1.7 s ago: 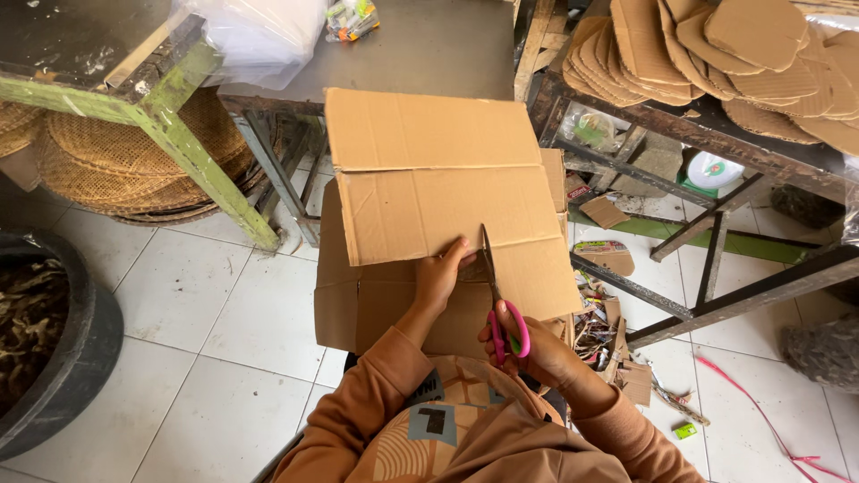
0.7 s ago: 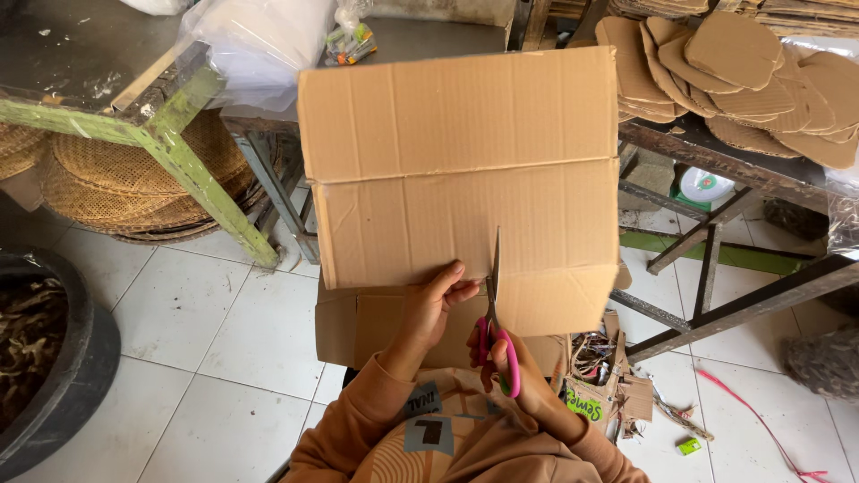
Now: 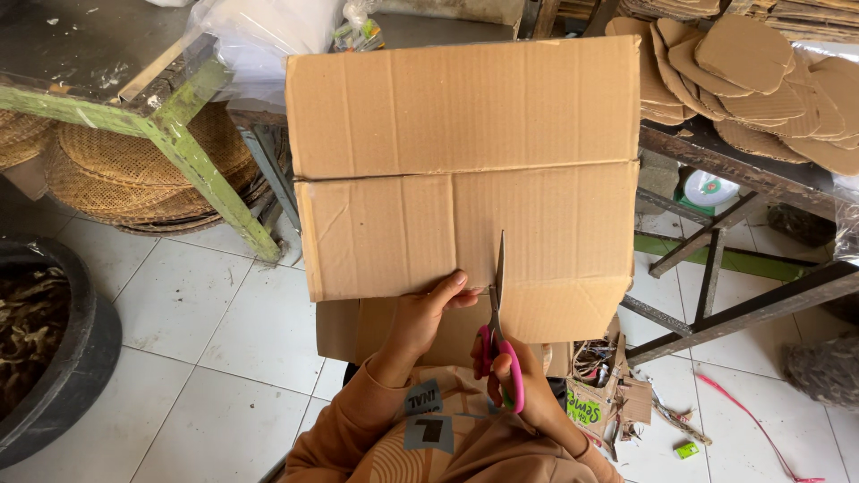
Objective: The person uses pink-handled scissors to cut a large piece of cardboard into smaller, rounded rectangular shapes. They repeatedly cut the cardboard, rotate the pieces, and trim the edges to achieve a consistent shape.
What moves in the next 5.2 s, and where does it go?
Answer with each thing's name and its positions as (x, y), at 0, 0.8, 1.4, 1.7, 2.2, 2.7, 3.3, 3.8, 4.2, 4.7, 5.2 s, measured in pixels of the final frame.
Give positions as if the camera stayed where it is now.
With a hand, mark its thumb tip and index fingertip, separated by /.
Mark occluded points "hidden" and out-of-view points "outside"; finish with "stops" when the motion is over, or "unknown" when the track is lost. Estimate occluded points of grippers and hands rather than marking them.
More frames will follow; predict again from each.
pink-handled scissors: (495, 329) (504, 320) (508, 304) (492, 296) (508, 266) (481, 253) (511, 297) (568, 322) (587, 320) (607, 319) (538, 316)
large cardboard sheet: (466, 181) (486, 187) (487, 197) (461, 203) (491, 213) (511, 210) stops
small cardboard piece: hidden hidden hidden hidden hidden (388, 249) (401, 220) (497, 240) (518, 242) (513, 189) (482, 230)
left hand: (458, 275)/(469, 276) (472, 295)/(478, 297) (468, 293)/(479, 299) (460, 290)/(466, 293) (468, 294)/(474, 296) (432, 289)/(436, 289) (430, 268)/(426, 274) (514, 296)/(504, 277) (533, 301)/(518, 273) (512, 249)/(502, 232) (517, 280)/(514, 290)
right hand: (507, 362)/(475, 352) (503, 347)/(479, 326) (500, 310)/(481, 324) (481, 299)/(465, 316) (507, 271)/(487, 293) (487, 253)/(465, 281) (518, 313)/(476, 314) (555, 344)/(542, 328) (577, 343)/(553, 339) (588, 344)/(575, 343) (523, 345)/(510, 315)

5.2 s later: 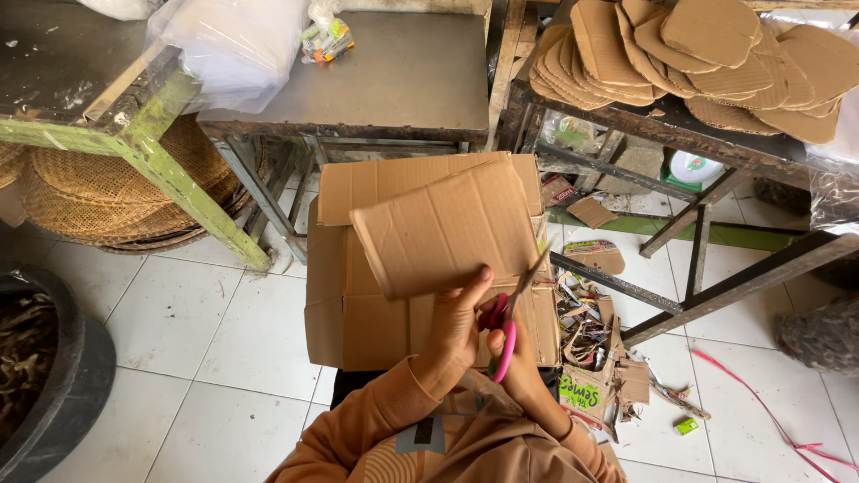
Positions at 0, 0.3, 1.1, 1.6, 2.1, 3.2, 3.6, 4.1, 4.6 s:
pink-handled scissors: (511, 309) (523, 308) (595, 289) (550, 305) (543, 315) stops
small cardboard piece: (447, 228) (450, 246) (478, 221) (476, 260) (478, 269) (463, 267) (449, 263) (453, 273) (452, 290)
left hand: (485, 275)/(483, 285) (501, 282)/(500, 305) (466, 275)/(459, 245) (415, 252)/(420, 253) (423, 253)/(426, 263) (420, 240)/(410, 249) (424, 228)/(407, 229) (437, 242)/(419, 242) (446, 258)/(430, 255)
right hand: (497, 339)/(485, 310) (508, 327)/(493, 324) (575, 311)/(551, 288) (532, 336)/(527, 315) (514, 334)/(536, 313) (522, 332)/(523, 336) (515, 339)/(536, 343) (517, 339)/(537, 346) (520, 332)/(537, 335)

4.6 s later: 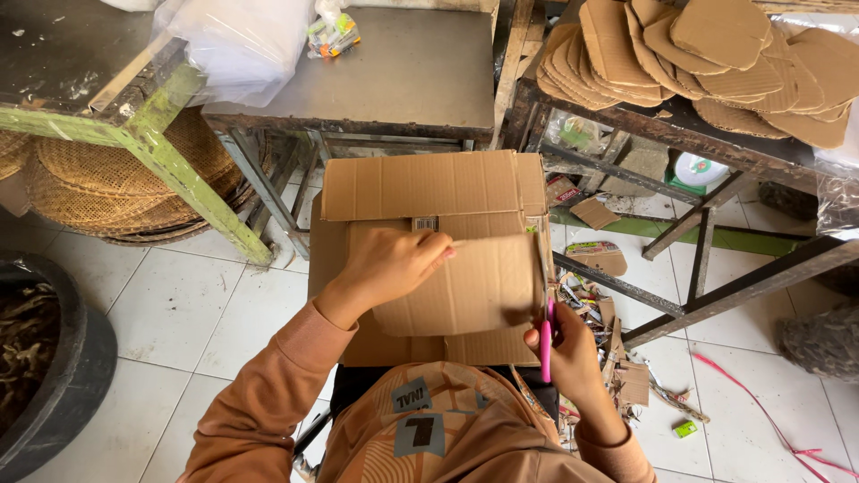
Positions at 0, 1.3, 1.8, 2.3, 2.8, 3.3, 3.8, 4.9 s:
pink-handled scissors: (548, 311) (554, 321) (552, 303) (492, 319) (504, 312) (520, 312) (524, 321) (563, 308)
small cardboard piece: (456, 284) (443, 225) (423, 205) (404, 241) (419, 253) (428, 247) (449, 247) (469, 239)
left hand: (451, 252)/(434, 249) (474, 295)/(464, 262) (440, 260)/(452, 251) (471, 271)/(475, 269) (486, 278)/(500, 296) (494, 287)/(499, 288) (500, 301)/(500, 302) (493, 316)/(489, 307)
right hand: (524, 328)/(541, 330) (536, 346)/(536, 344) (533, 327)/(535, 335) (470, 344)/(481, 325) (487, 339)/(473, 315) (497, 328)/(498, 323) (515, 336)/(504, 332) (551, 336)/(540, 321)

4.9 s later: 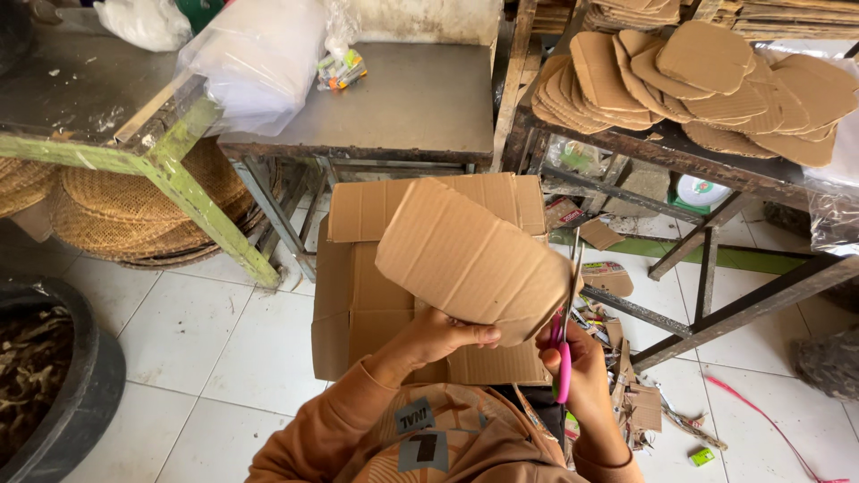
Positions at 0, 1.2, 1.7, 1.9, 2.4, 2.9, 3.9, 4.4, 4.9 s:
pink-handled scissors: (564, 329) (548, 334) (542, 330) (547, 333) (553, 331) (555, 333) (565, 336) (596, 325) (557, 338)
small cardboard piece: (472, 262) (464, 237) (457, 257) (464, 258) (468, 264) (484, 269) (482, 276) (475, 261) (469, 265)
left hand: (496, 336)/(492, 328) (523, 275)/(525, 274) (516, 295)/(519, 295) (518, 305)/(520, 306) (518, 311)/(520, 309) (523, 324)/(525, 317) (515, 341)/(513, 333) (495, 327)/(496, 313) (445, 284)/(443, 268)
right hand: (552, 356)/(542, 342) (523, 336)/(532, 330) (519, 336)/(532, 350) (519, 341)/(538, 346) (515, 346)/(558, 349) (526, 340)/(545, 349) (553, 349)/(548, 366) (584, 348)/(553, 329) (537, 350)/(540, 330)

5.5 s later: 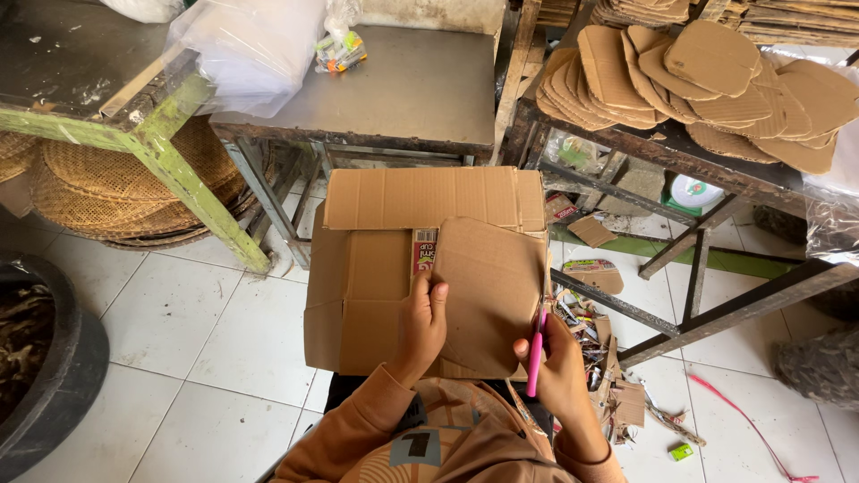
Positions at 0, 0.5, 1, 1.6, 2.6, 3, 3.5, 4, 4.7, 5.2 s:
pink-handled scissors: (541, 329) (545, 333) (553, 324) (568, 339) (643, 185) (542, 335) (451, 324) (442, 266) (441, 265) (446, 260)
large cardboard sheet: (450, 201) (450, 201) (450, 201) (450, 201) (450, 201) (420, 225) (430, 226) (399, 230) (418, 227) (433, 235)
small cardboard piece: (486, 295) (481, 294) (463, 284) (481, 285) (687, 42) stops
left hand: (443, 282)/(441, 282) (438, 276)/(436, 269) (435, 267)/(424, 253) (463, 260)/(452, 250) (443, 284)/(431, 271) (382, 197)/(345, 166) (322, 206)/(319, 214) (333, 202)/(318, 209) (399, 225)/(401, 228) (429, 221)/(429, 228)
right hand: (513, 339)/(533, 336) (516, 349)/(539, 339) (523, 343)/(558, 344) (545, 343)/(555, 337) (615, 194)/(600, 217) (537, 326)/(529, 323) (467, 323)/(435, 345) (457, 259)/(427, 294) (438, 264)/(431, 292) (448, 264)/(436, 293)

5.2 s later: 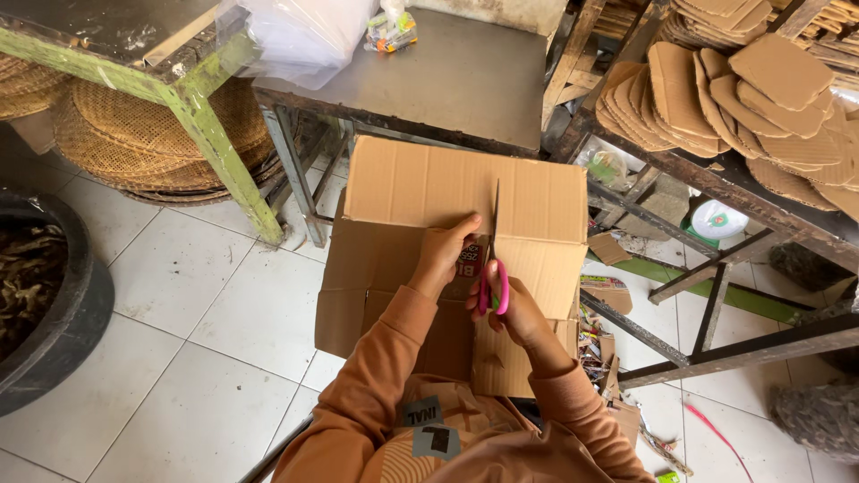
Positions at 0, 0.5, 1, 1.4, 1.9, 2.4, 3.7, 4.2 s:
pink-handled scissors: (493, 260) (484, 247) (492, 225) (470, 219) (475, 226) (554, 323) (614, 356) (656, 347)
large cardboard sheet: (497, 235) (491, 238) (503, 235) (497, 235) (511, 261) stops
small cardboard piece: hidden hidden hidden hidden (361, 192) (484, 249) (562, 237) (579, 271)
left hand: (478, 217)/(476, 224) (469, 218)/(468, 225) (475, 219)/(473, 236) (447, 224)/(452, 224) (406, 216)/(408, 209) (521, 302)/(524, 294) (554, 320)/(563, 273) (517, 269)/(505, 285)
right hand: (496, 265)/(476, 292) (489, 241)/(468, 270) (486, 220)/(468, 245) (473, 212)/(455, 239) (472, 236)/(451, 244) (529, 347)/(536, 317) (606, 382)/(580, 359) (653, 369)/(598, 332)

